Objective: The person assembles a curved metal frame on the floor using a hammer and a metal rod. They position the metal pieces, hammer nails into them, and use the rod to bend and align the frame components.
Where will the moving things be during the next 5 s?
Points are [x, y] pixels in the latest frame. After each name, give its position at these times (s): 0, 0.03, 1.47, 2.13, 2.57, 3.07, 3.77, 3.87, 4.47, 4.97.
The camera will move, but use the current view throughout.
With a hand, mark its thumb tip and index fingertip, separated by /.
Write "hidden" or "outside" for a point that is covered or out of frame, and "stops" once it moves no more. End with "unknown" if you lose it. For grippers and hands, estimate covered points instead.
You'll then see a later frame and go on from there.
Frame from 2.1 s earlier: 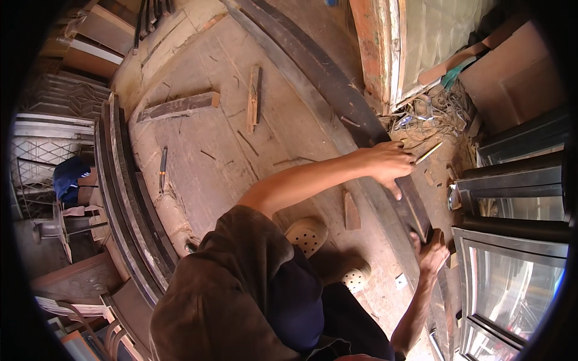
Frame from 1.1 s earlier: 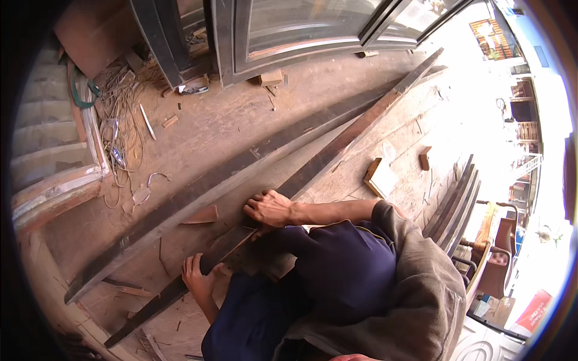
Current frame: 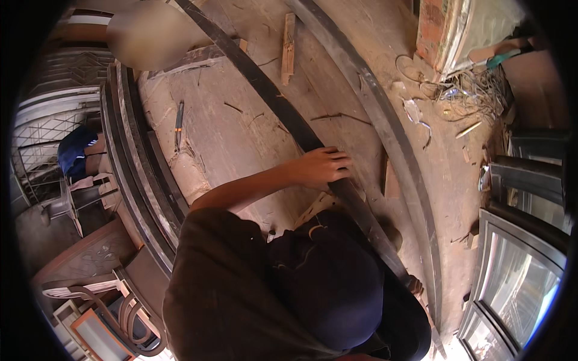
long dark wooden beam: [352, 200] [347, 198] [382, 233] [376, 233] [387, 234] [383, 239] [378, 253] [372, 262] [363, 266] [354, 238]
left hand: [329, 185]/[345, 171] [324, 184]/[341, 171] [285, 140]/[290, 117] [292, 177]/[300, 157] [366, 210]/[376, 185] [349, 211]/[364, 185] [336, 218]/[348, 191] [332, 224]/[344, 199] [335, 227]/[353, 212] [330, 214]/[346, 205]
right hand: [401, 276]/[418, 273] [402, 276]/[418, 272] [394, 247]/[397, 251] [399, 249]/[402, 257] [394, 249]/[404, 250] [376, 253]/[400, 251] [372, 271]/[397, 270] [366, 278]/[390, 279] [360, 283]/[379, 287] [360, 284]/[380, 286]

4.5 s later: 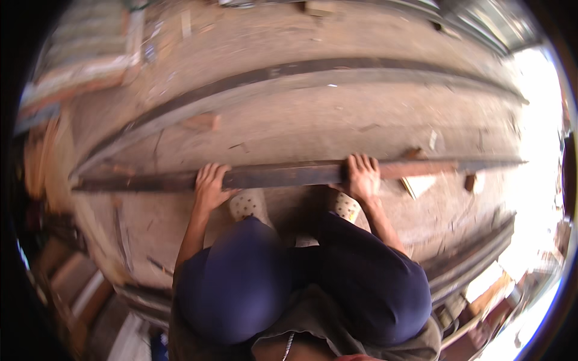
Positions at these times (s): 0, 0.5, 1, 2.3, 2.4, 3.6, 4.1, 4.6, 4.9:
long dark wooden beam: [303, 173] [260, 173] [278, 195] [254, 196] [254, 201] [310, 179] [310, 180] [312, 173] [319, 172]
left hand: [238, 189]/[226, 167] [224, 189]/[221, 171] [236, 214]/[230, 200] [251, 204]/[238, 188] [252, 211]/[236, 189] [233, 209]/[217, 191] [228, 213]/[215, 194] [254, 208]/[249, 171] [287, 199]/[278, 171]
right hand: [332, 183]/[348, 161] [331, 183]/[352, 158] [347, 194]/[362, 172] [382, 202]/[391, 189] [388, 212]/[399, 202] [413, 194]/[406, 202] [412, 192]/[401, 199] [410, 189]/[403, 197] [409, 188]/[401, 196]

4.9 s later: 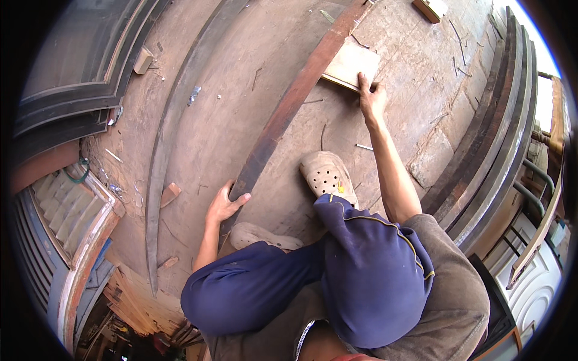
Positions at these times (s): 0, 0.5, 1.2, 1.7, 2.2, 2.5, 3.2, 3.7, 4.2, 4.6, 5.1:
long dark wooden beam: [262, 152] [256, 159] [279, 158] [308, 154] [309, 156] [296, 159] [262, 133] [267, 150] [279, 152] [259, 155] [259, 155]
square pale wooden block: [350, 66] [345, 63] [306, 48] stops
left hand: [250, 198]/[237, 181] [241, 209]/[232, 191] [252, 204]/[233, 188] [276, 222]/[240, 201] [262, 228]/[236, 210] [238, 234]/[228, 216] [226, 203]/[208, 190] [241, 204]/[213, 205] [251, 202]/[224, 201] [219, 251]/[203, 253] [278, 262]/[279, 264]
right hand: [360, 76]/[369, 88] [349, 72]/[358, 84] [336, 98]/[337, 101] [337, 91]/[335, 94] [322, 105]/[331, 108] [297, 120]/[309, 113] [227, 131]/[220, 102] [263, 146]/[252, 107] [282, 131]/[269, 101] [270, 165]/[255, 140] [279, 141]/[272, 126]

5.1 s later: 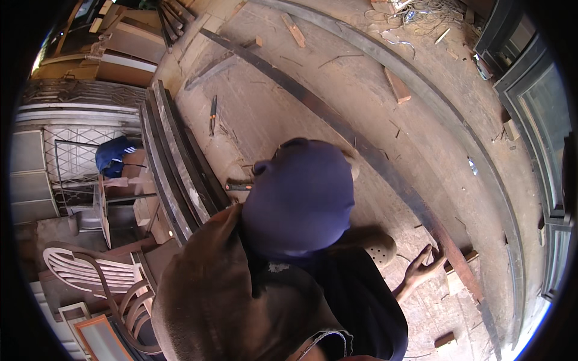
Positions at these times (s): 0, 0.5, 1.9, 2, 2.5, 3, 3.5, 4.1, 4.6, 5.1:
long dark wooden beam: [384, 169] [384, 169] [400, 202] [404, 208] [403, 201] [403, 200] [401, 200] [403, 202] [409, 212] [407, 214]
orange-handled claw hammer: [240, 185] [240, 185] outside [454, 343] outside outside hidden hidden [435, 347] [449, 326]
left hand: [290, 176]/[284, 173] [289, 168]/[286, 169] [393, 201]/[409, 173] [394, 202]/[410, 173] [394, 201]/[409, 175] [393, 200]/[408, 174] [393, 204]/[407, 176] [390, 200]/[406, 175] [393, 204]/[409, 180] [392, 210]/[408, 187]
right hand: [431, 247]/[441, 244] [430, 241]/[438, 237] [449, 350]/[444, 347] [445, 339]/[437, 339] [456, 360]/[451, 360] [461, 360]/[454, 359] outside outside [429, 348]/[421, 344] [438, 326]/[431, 329]

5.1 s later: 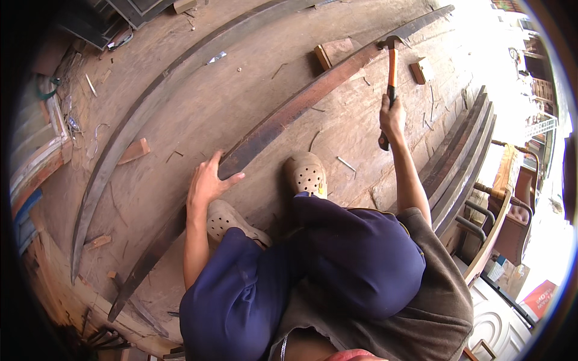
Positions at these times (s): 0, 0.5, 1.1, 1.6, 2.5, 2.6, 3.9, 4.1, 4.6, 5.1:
long dark wooden beam: [257, 140] [266, 136] [260, 140] [256, 138] [143, 289] [143, 289] [143, 289] [143, 289] [139, 279] [124, 296]
orange-handled claw hammer: [392, 81] [407, 90] [393, 89] [440, 82] [369, 41] [353, 38] [102, 237] [109, 264] [112, 258] [109, 244]
left hand: [248, 176]/[224, 151] [245, 174]/[221, 149] [243, 177]/[218, 154] [245, 175]/[220, 152] [239, 341]/[214, 318] [238, 350]/[212, 325] [156, 300]/[147, 295] [132, 318]/[129, 317] [121, 305]/[120, 302] [121, 327]/[119, 326]
right hand: [391, 98]/[393, 104] [401, 99]/[400, 109] [388, 101]/[388, 107] [412, 97]/[409, 101] [368, 83]/[357, 87] [360, 79]/[349, 85] [107, 239]/[103, 227] [109, 262]/[105, 252] [111, 258]/[109, 245] [105, 243]/[109, 234]

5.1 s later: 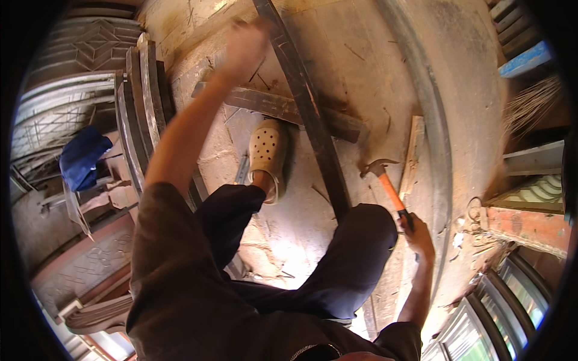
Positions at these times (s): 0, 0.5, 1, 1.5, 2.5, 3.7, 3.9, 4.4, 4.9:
long dark wooden beam: [341, 208] [329, 213] [341, 164] [343, 165] [342, 164] [344, 162] [345, 167] [338, 202] [347, 236]
orange-handled claw hammer: [394, 197] [441, 126] outside outside outside outside outside [464, 239] [331, 323]
left hand: [254, 46]/[254, 37] [287, 79]/[289, 62] [329, 79]/[317, 83] [327, 81]/[319, 85] [328, 69]/[319, 79] [332, 73]/[326, 77] [333, 73]/[328, 77] [324, 62]/[317, 68] [322, 97]/[332, 82]
right hand: [402, 217]/[402, 222] [452, 161]/[454, 162] [283, 3]/[297, 7] outside outside [258, 5]/[275, 6] outside/[290, 7] [438, 283]/[449, 284] [306, 332]/[303, 333]

